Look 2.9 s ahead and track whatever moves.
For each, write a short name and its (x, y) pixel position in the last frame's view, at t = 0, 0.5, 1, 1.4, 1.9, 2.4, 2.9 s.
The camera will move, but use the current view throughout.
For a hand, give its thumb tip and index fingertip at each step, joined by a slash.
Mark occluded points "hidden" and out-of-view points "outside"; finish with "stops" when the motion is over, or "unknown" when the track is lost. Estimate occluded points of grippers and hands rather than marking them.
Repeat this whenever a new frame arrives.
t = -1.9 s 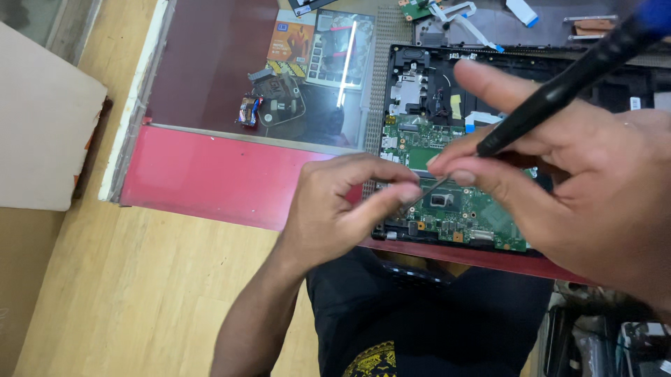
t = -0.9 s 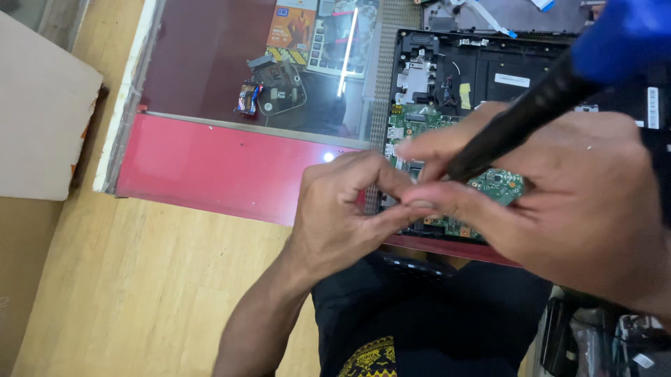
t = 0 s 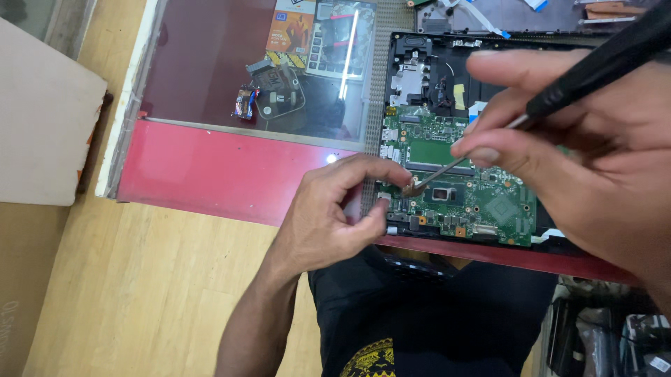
black screwdriver with blue cap: (571, 86) outside outside outside outside outside outside
left hand: (384, 211)/(406, 186) (422, 187)/(421, 162) outside/(658, 0) outside outside outside (584, 151)/(592, 123)
right hand: (466, 152)/(473, 71) (669, 117)/(604, 86) outside outside outside outside (646, 86)/outside

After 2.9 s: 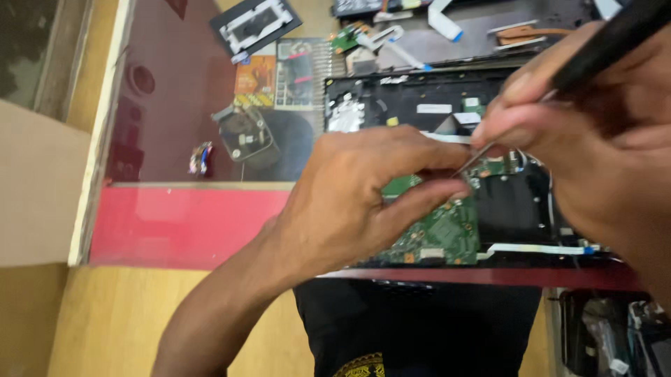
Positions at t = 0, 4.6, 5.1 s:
black screwdriver with blue cap: (592, 58) (395, 244) (389, 234)
left hand: (467, 193)/(470, 167) (363, 291)/(429, 269) (384, 311)/(368, 245)

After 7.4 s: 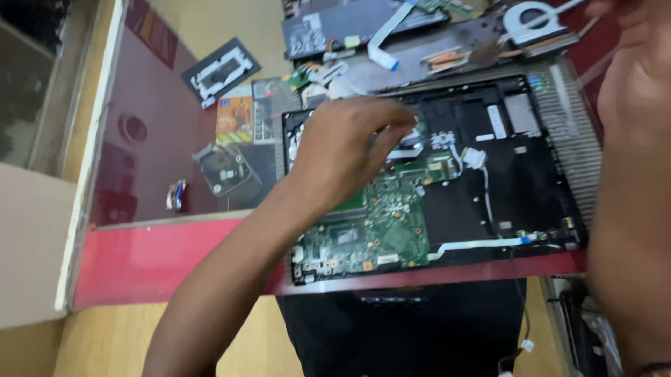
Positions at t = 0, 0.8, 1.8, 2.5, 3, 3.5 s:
black screwdriver with blue cap: (577, 3) outside (349, 182) (349, 191) (342, 229) (309, 194)
left hand: (408, 129)/(415, 130) (484, 23)/(483, 36) (319, 273)/(332, 262) (315, 274)/(330, 261) (312, 281)/(328, 277) (116, 337)/(223, 162)
right hand: (651, 1)/(611, 4) outside (311, 248)/(319, 213) (311, 256)/(319, 219) (299, 282)/(315, 249) (413, 184)/(402, 197)

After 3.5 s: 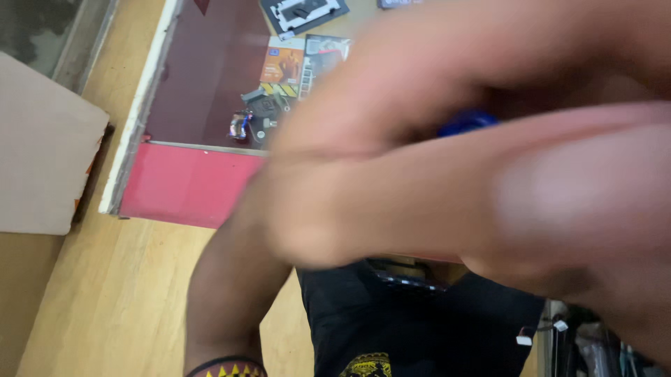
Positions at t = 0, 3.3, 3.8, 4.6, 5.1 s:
black screwdriver with blue cap: (467, 126) (519, 190) (453, 188) (488, 198) (490, 167)
left hand: (412, 174)/(436, 51) (460, 237)/(477, 202) (437, 236)/(438, 213) (424, 235)/(413, 221) (421, 226)/(421, 215)
right hand: (544, 150)/(519, 164) (611, 190)/(632, 188) (547, 181)/(575, 187) (438, 257)/(427, 186) (415, 231)/(410, 159)

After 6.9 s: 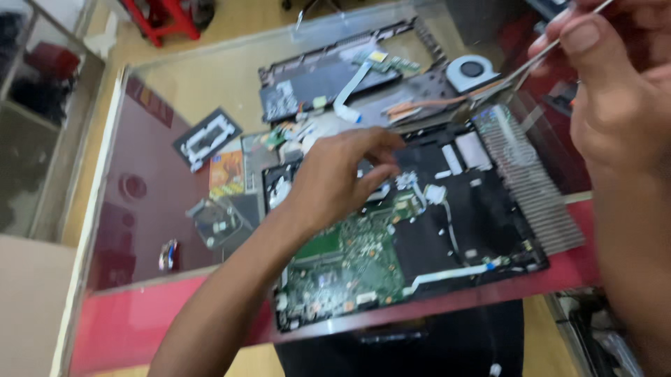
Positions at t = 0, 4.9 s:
left hand: (396, 178)/(399, 158) (288, 311)/(285, 295)

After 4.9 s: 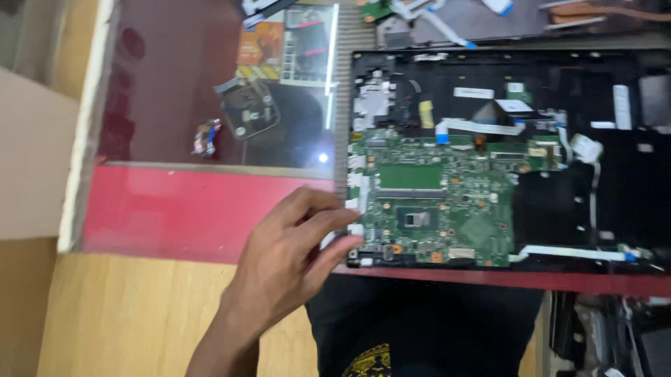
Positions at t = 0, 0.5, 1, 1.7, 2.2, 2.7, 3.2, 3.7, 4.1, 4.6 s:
left hand: (361, 244)/(356, 221) (349, 214)/(352, 178) (346, 221)/(345, 191) (345, 209)/(346, 185) (308, 236)/(318, 212) (282, 243)/(290, 223) (290, 237)/(298, 216) (520, 170)/(536, 169) (533, 164)/(554, 169) (591, 175)/(555, 171)

